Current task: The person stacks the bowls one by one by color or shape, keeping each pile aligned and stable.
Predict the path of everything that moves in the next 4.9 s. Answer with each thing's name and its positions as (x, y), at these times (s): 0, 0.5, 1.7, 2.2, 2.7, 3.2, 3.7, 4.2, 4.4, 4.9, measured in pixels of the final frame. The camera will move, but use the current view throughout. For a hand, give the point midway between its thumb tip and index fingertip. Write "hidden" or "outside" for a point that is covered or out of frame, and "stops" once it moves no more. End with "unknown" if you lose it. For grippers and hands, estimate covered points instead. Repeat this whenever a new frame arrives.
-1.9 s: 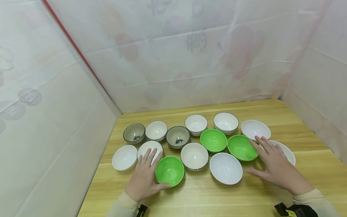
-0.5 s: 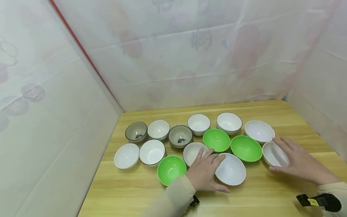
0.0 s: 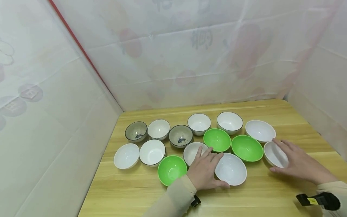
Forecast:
plain white plastic bowl: (278, 154) (281, 146) (232, 161) (230, 164) (230, 165) stops
right hand: (278, 156) (280, 147) (233, 165) (230, 169) (229, 170) (229, 171) stops

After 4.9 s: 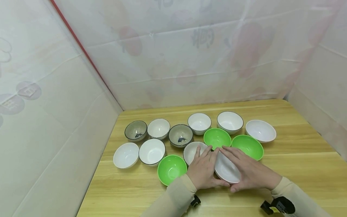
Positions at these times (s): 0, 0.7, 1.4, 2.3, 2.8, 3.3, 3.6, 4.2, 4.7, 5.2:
plain white plastic bowl: (261, 131) (261, 131) (261, 131) (261, 131) (261, 131) (260, 131) (261, 131) (261, 129) (256, 128) (245, 132)
right hand: (230, 172) (238, 154) (259, 133) (282, 125) (277, 131) (275, 133) (276, 133) (277, 130) (274, 126) (260, 127)

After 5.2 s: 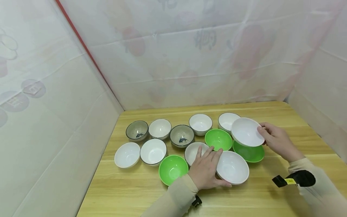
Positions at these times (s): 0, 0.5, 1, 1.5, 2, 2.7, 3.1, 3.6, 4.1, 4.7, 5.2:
plain white plastic bowl: (248, 132) (239, 145) (233, 157) (233, 159) (233, 163) stops
right hand: (262, 128) (249, 136) (241, 146) (239, 148) (239, 153) (238, 153) (238, 154) (238, 153) (237, 153) (238, 152) (242, 166)

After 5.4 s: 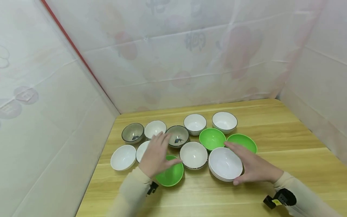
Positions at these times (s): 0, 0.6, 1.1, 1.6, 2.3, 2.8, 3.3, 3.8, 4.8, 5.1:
left hand: (178, 149) (150, 149) (151, 156) (151, 157) (150, 157) (150, 158) (146, 158) (131, 155) (127, 157) (125, 156)

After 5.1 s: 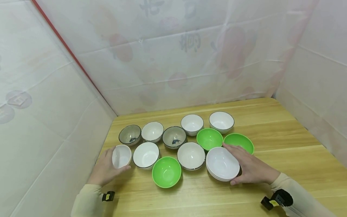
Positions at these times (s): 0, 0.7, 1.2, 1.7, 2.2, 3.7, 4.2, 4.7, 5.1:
plain white plastic bowl: (120, 157) (133, 151) (155, 154) (172, 158) (192, 164) (226, 163) stops
left hand: (122, 158) (135, 152) (157, 155) (177, 161) (197, 168) (232, 169) (232, 167) (231, 167) (224, 165)

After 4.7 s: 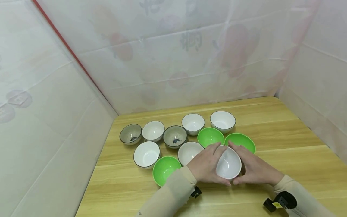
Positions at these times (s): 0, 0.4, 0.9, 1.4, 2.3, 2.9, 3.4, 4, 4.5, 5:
left hand: (232, 167) (225, 165) (226, 166) (226, 166) (224, 165) (221, 165) (218, 160) (198, 135) (199, 137) (199, 139)
right hand: (236, 164) (234, 166) (234, 166) (234, 165) (244, 143) (252, 139) (256, 136) (260, 135) stops

